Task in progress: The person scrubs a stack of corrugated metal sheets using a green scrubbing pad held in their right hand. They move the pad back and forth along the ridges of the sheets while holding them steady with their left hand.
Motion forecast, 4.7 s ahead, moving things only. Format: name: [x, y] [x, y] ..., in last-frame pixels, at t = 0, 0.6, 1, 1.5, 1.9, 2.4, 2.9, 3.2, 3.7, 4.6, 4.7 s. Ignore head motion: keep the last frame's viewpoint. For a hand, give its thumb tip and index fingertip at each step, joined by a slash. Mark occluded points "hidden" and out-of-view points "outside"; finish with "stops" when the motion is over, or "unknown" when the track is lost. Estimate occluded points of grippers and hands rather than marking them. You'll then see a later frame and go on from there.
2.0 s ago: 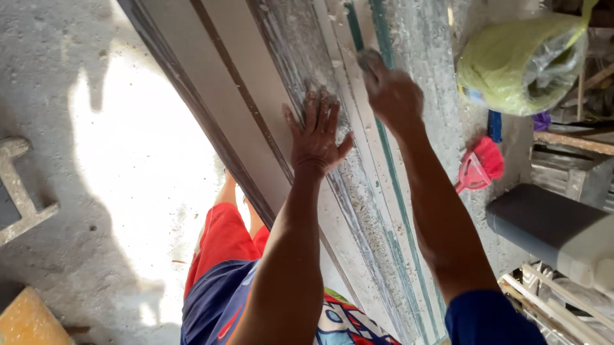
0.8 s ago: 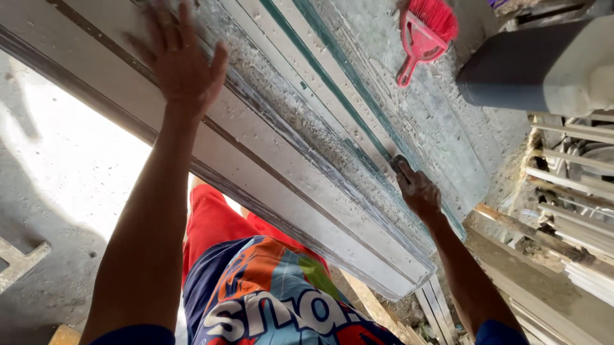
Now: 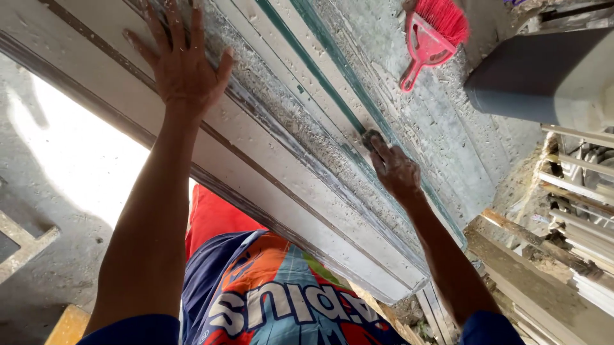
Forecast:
green scrubbing pad: [371, 139] [325, 84] [266, 5] [278, 49] [352, 149] [334, 125] [314, 106] [355, 158] [336, 131] [266, 45] [310, 110]
right hand: [373, 157]/[375, 140] [329, 105]/[329, 82] [271, 29]/[272, 1] [288, 66]/[279, 38] [355, 165]/[355, 146] [335, 138]/[334, 117] [313, 119]/[316, 105] [353, 167]/[351, 147] [338, 150]/[337, 128] [271, 63]/[269, 40] [308, 118]/[305, 95]

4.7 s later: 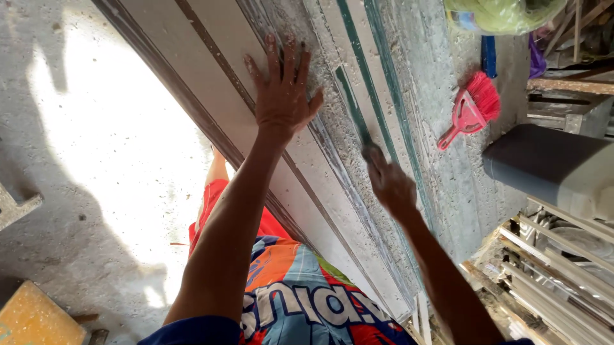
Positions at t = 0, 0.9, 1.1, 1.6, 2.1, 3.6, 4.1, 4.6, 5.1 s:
green scrubbing pad: [370, 152] [341, 73] [348, 91] [314, 3] outside [382, 176] [382, 207] [363, 154] [336, 110]
left hand: [320, 88]/[304, 48] [318, 91]/[304, 53] [321, 88]/[307, 50] [316, 85]/[302, 47] [318, 90]/[305, 51] [312, 78]/[302, 53] [310, 80]/[302, 55] [310, 74]/[305, 52] [310, 80]/[299, 51]
right hand: [367, 159]/[369, 139] [337, 85]/[340, 61] [349, 109]/[352, 87] [315, 28]/[325, 16] [315, 5]/outside [380, 189]/[385, 171] [383, 220]/[386, 212] [359, 160]/[361, 153] [330, 124]/[338, 113]

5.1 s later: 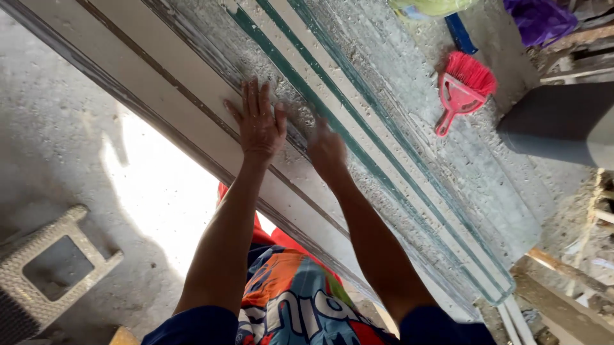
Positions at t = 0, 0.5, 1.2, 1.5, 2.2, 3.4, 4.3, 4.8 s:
green scrubbing pad: [318, 124] [317, 120] [244, 12] [309, 9] outside outside outside outside
left hand: [278, 104]/[264, 83] [267, 110]/[259, 88] outside outside outside outside outside outside
right hand: [315, 137]/[321, 126] [315, 126]/[321, 127] [242, 35]/[252, 17] [307, 22]/[314, 8] outside outside outside outside

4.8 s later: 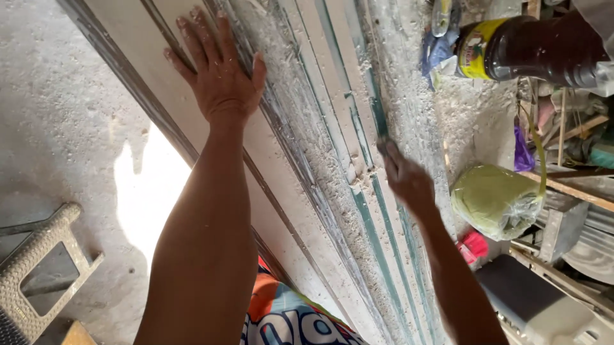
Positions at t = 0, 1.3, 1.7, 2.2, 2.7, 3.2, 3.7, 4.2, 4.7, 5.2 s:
green scrubbing pad: [386, 147] [358, 34] outside outside [365, 47] outside [394, 148] [387, 160] [377, 160] [370, 152]
left hand: [257, 55]/[220, 17] [259, 56]/[223, 17] [256, 57]/[220, 19] [257, 57]/[222, 18] [260, 56]/[224, 16] [260, 59]/[225, 21] [259, 63]/[226, 26] [259, 54]/[223, 17] [262, 61]/[231, 27] [257, 56]/[223, 22]
right hand: [387, 160]/[389, 138] [359, 47]/[361, 26] outside outside [367, 63]/[370, 37] [351, 1]/outside [393, 158]/[398, 142] [386, 172]/[387, 158] [376, 174]/[380, 160] [371, 170]/[376, 172]

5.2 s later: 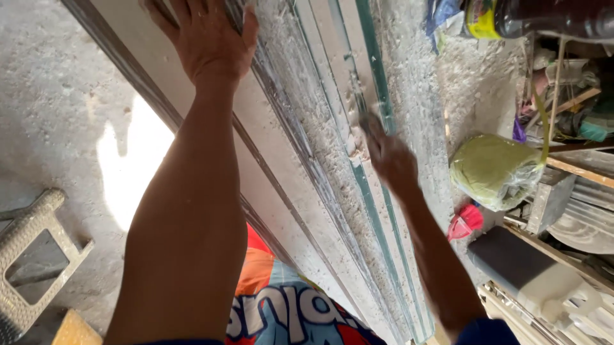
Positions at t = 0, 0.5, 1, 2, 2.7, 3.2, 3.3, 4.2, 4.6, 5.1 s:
green scrubbing pad: [369, 122] [356, 62] [356, 65] outside [351, 39] [341, 7] outside [387, 187] [365, 181] [363, 170]
right hand: [370, 141]/[376, 144] [357, 78]/[357, 52] [354, 83]/[359, 58] [333, 6]/outside [349, 56]/[352, 23] [342, 23]/outside [334, 5]/outside [384, 201]/[391, 186] [365, 201]/[370, 183] [363, 188]/[362, 168]

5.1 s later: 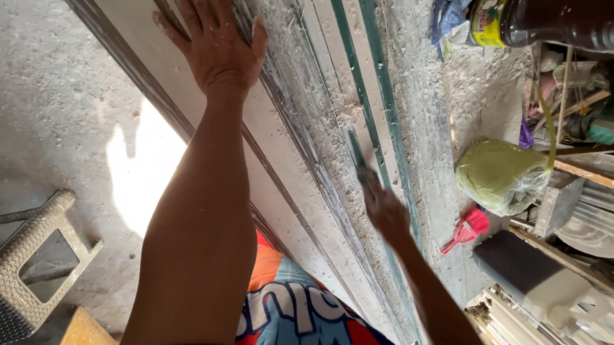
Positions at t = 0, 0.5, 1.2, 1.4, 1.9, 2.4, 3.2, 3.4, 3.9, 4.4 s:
green scrubbing pad: [366, 175] [371, 185] [338, 112] [346, 135] [322, 37] outside [334, 88] [321, 56] [321, 54] [315, 44]
left hand: [257, 20]/outside [257, 18]/outside [252, 20]/outside [258, 19]/outside [258, 22]/outside [257, 22]/outside outside outside outside outside
right hand: [366, 194]/[366, 174] [370, 201]/[374, 180] [342, 127]/[333, 104] [355, 148]/[342, 128] [324, 58]/[330, 29] [304, 7]/outside [331, 110]/[335, 80] [317, 79]/[321, 47] [319, 76]/[322, 41] [314, 73]/[317, 35]

